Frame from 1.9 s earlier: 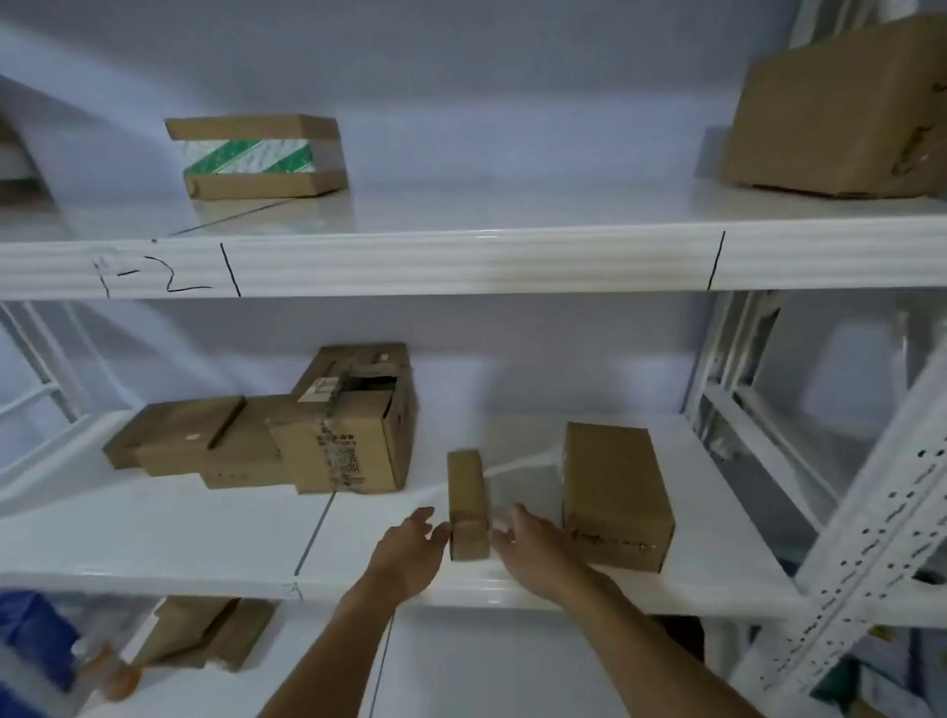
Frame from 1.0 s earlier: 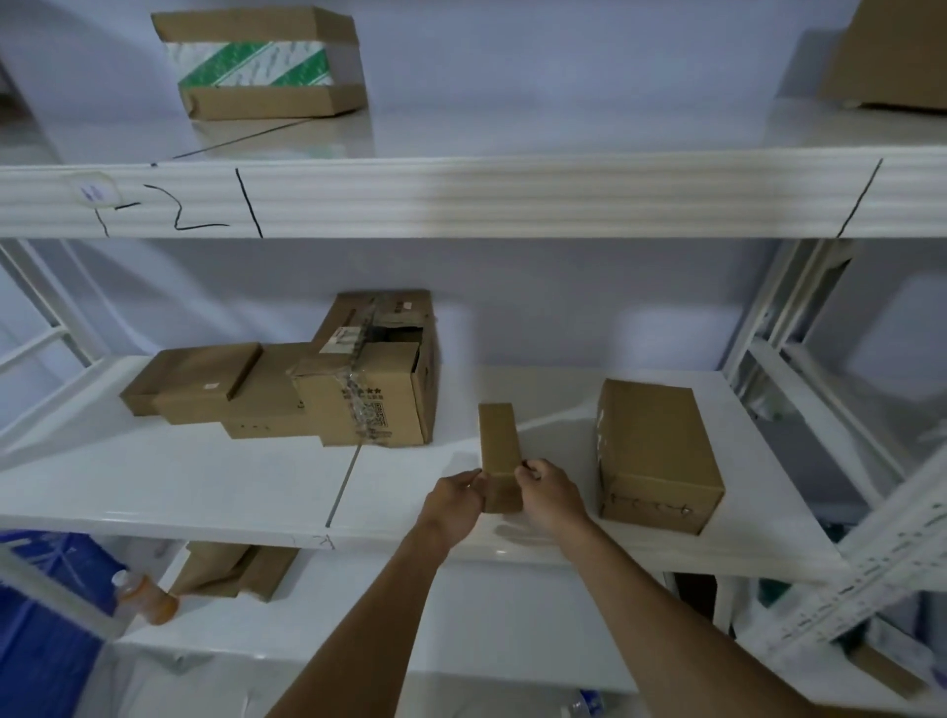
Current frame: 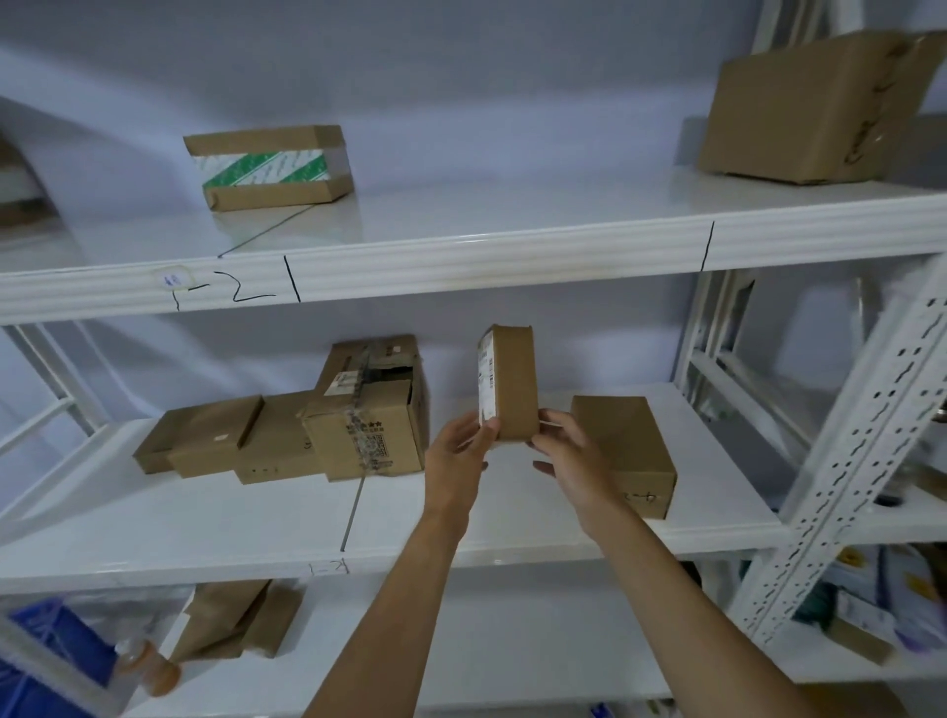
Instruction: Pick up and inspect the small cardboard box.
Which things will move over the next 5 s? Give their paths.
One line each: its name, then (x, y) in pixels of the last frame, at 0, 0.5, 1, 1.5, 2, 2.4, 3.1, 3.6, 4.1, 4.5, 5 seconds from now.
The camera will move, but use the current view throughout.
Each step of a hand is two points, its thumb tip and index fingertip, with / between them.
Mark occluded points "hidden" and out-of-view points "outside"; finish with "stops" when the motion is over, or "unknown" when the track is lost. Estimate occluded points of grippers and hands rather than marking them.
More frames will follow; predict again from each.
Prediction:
small flat cardboard box with shipping label: (507, 383) (500, 396) (527, 390) (537, 390) (546, 395) (549, 403) (532, 408) (541, 409) (554, 407) (557, 399) (550, 400)
left hand: (493, 421)/(482, 412) (496, 437)/(476, 417) (497, 421)/(481, 407) (531, 433)/(528, 423) (558, 449)/(536, 434) (552, 450)/(535, 433) (504, 447)/(531, 439) (505, 439)/(514, 420) (517, 445)/(513, 411) (518, 456)/(508, 410) (509, 455)/(500, 410)
right hand: (532, 431)/(529, 414) (504, 432)/(526, 425) (533, 422)/(535, 413) (554, 422)/(542, 411) (572, 424)/(548, 423) (573, 435)/(547, 433) (523, 452)/(571, 440) (555, 443)/(556, 433) (599, 426)/(568, 415) (614, 422)/(581, 399) (608, 424)/(579, 398)

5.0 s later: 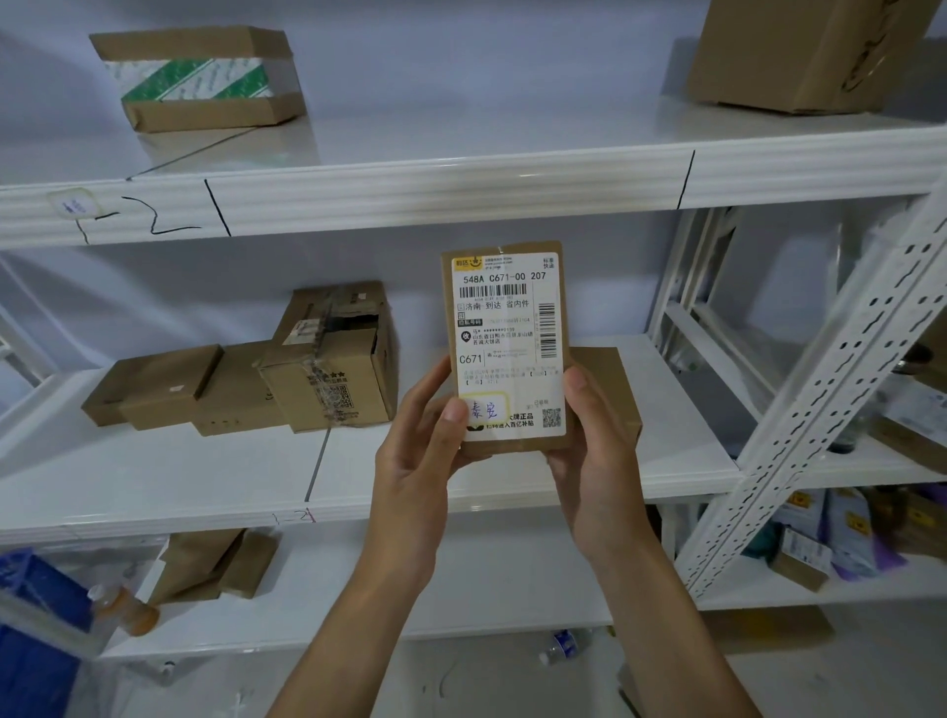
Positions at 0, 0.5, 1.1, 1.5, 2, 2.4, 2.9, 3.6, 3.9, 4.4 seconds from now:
small flat cardboard box with shipping label: (506, 348) (500, 347) (485, 368) (489, 355) (434, 375) (228, 441) outside outside outside outside
left hand: (458, 406)/(452, 359) (456, 404)/(451, 361) (457, 398)/(454, 374) (456, 386)/(453, 364) (397, 413)/(392, 388) (231, 467)/(244, 436) outside outside outside outside
right hand: (565, 373)/(539, 347) (553, 376)/(530, 351) (519, 384)/(500, 377) (517, 373)/(498, 370) (465, 387)/(444, 383) (328, 429)/(306, 424) (103, 464)/(79, 444) outside outside outside

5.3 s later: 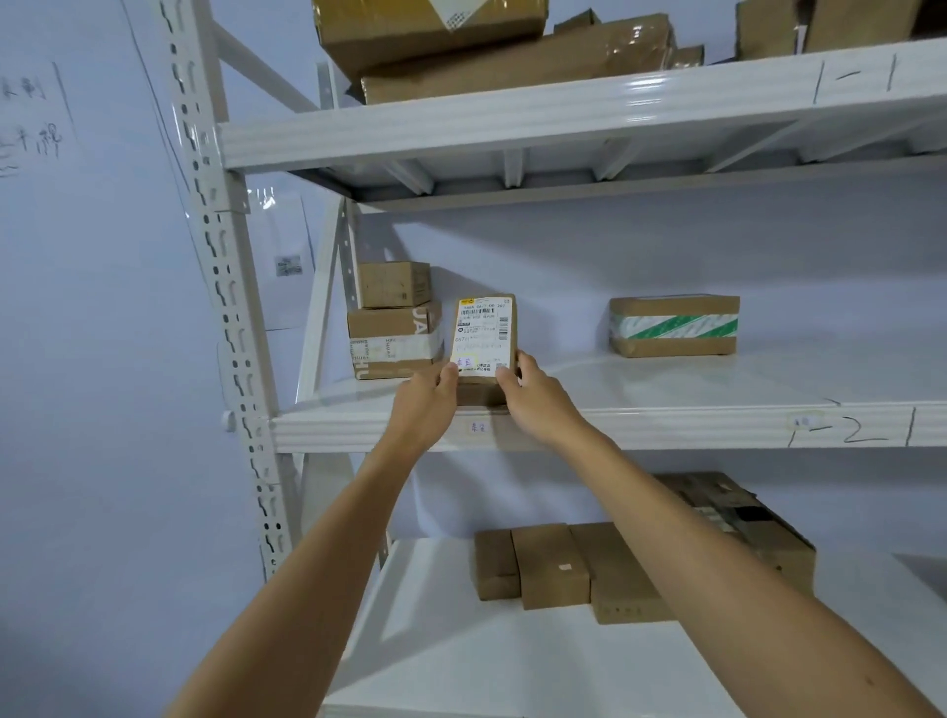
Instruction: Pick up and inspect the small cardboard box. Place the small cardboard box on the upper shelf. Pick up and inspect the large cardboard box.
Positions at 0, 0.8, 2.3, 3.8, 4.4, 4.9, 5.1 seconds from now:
small flat cardboard box with shipping label: (482, 345) (473, 366) (683, 394) hidden hidden hidden hidden
left hand: (448, 365)/(464, 397) (447, 363)/(440, 366) outside outside outside outside outside
right hand: (502, 366)/(506, 355) (502, 339)/(507, 358) outside outside outside outside outside

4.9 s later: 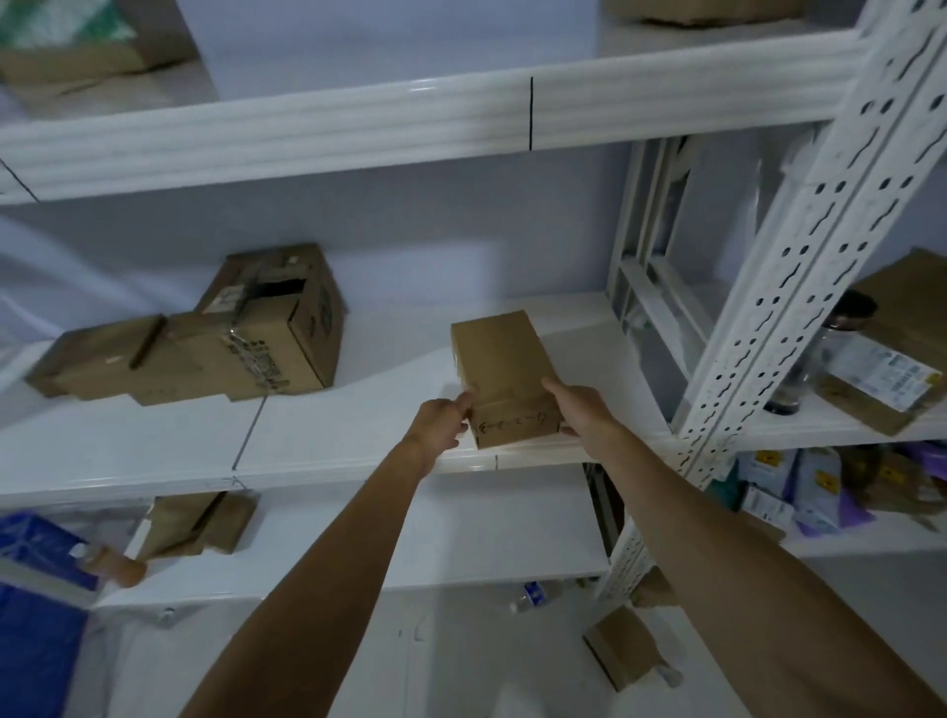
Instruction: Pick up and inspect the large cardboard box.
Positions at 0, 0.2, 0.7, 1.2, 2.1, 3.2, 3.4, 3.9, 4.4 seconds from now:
large cardboard box with shipping label and handwritten numbers: (505, 378) (497, 380) (469, 368) (435, 340) (434, 340) (455, 335) (458, 342) (442, 340) (450, 337)
left hand: (473, 387)/(476, 414) (462, 388)/(461, 413) (428, 388)/(434, 403) (393, 377)/(385, 385) (410, 398)/(385, 407) (401, 388)/(416, 383) (407, 394)/(412, 379) (450, 402)/(385, 360) (389, 385)/(393, 374)
right hand: (542, 374)/(542, 399) (531, 382)/(535, 409) (498, 394)/(506, 375) (472, 399)/(481, 355) (470, 392)/(489, 355) (457, 364)/(470, 352) (462, 362)/(461, 357) (418, 386)/(462, 346) (455, 370)/(493, 347)

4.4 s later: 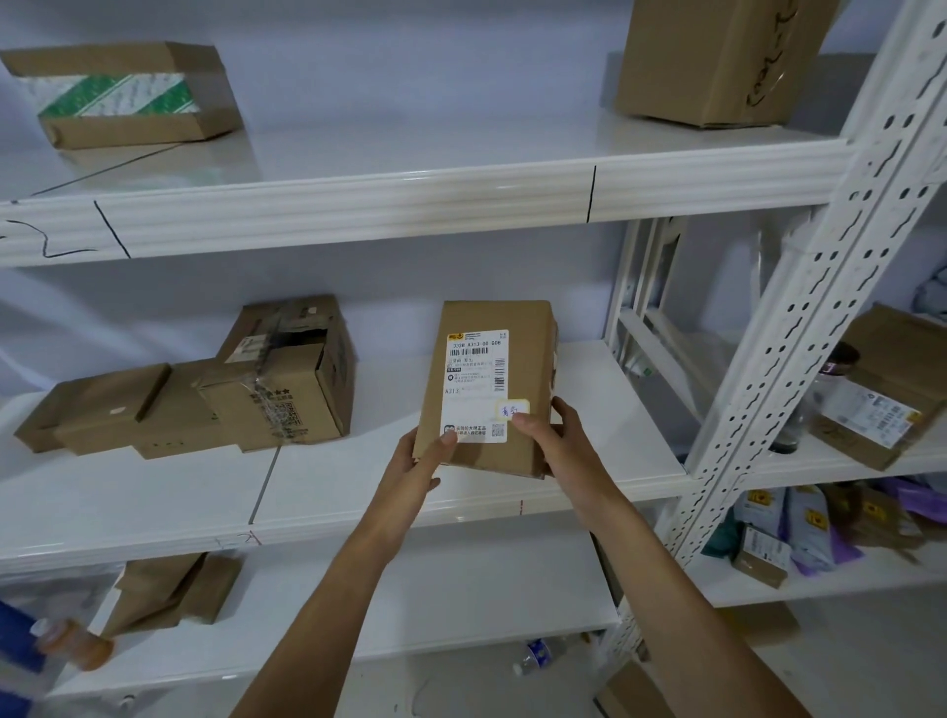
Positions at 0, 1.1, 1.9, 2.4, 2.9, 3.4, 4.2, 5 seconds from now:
large cardboard box with shipping label and handwritten numbers: (488, 386) (493, 388) (511, 389) (492, 382) (464, 396) (478, 392) (494, 385) (487, 381)
left hand: (452, 433)/(439, 423) (448, 437)/(446, 429) (525, 450)/(452, 408) (447, 425)/(441, 420) (420, 442)/(442, 437) (434, 431)/(445, 428) (439, 428)/(438, 408) (434, 421)/(433, 404)
right hand: (512, 418)/(533, 395) (529, 411)/(523, 408) (562, 431)/(541, 422) (532, 423)/(523, 413) (474, 450)/(517, 402) (530, 425)/(527, 409) (553, 417)/(542, 412) (544, 416)/(533, 413)

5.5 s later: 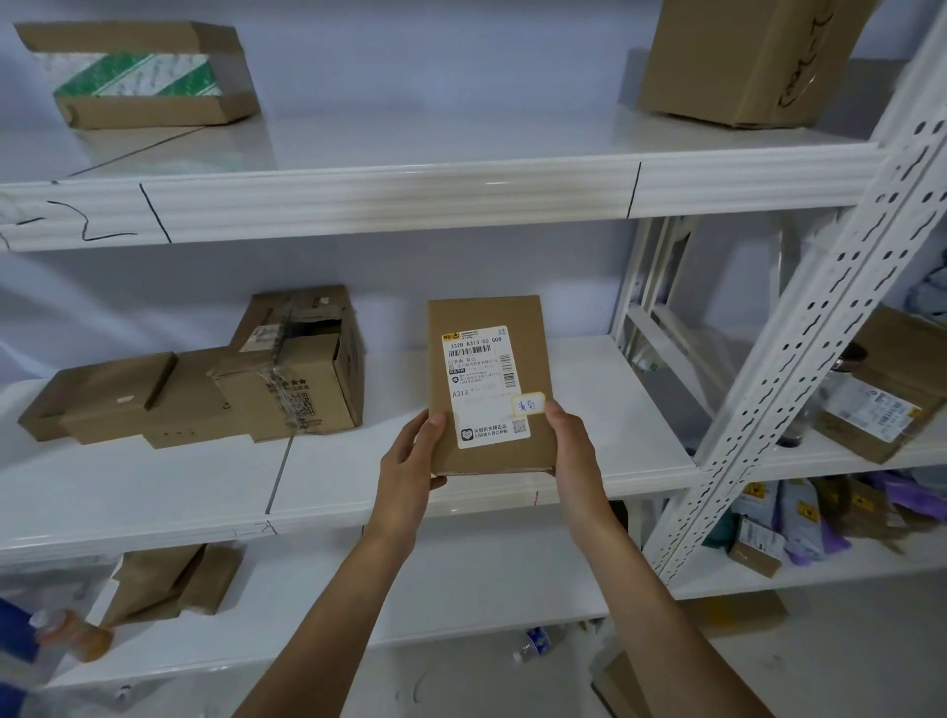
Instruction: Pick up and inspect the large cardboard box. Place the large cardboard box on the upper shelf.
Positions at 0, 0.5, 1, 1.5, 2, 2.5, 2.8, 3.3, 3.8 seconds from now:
large cardboard box with shipping label and handwritten numbers: (490, 385) (444, 418) (406, 419) (242, 412) outside outside outside outside outside
left hand: (436, 416)/(441, 410) (367, 427)/(397, 437) (307, 439)/(354, 444) (98, 467)/(187, 467) outside outside outside outside outside
right hand: (548, 401)/(531, 413) (496, 421)/(473, 430) (466, 433)/(456, 431) (335, 431)/(334, 429) outside/(68, 341) outside outside outside/(0, 87) outside/(48, 68)

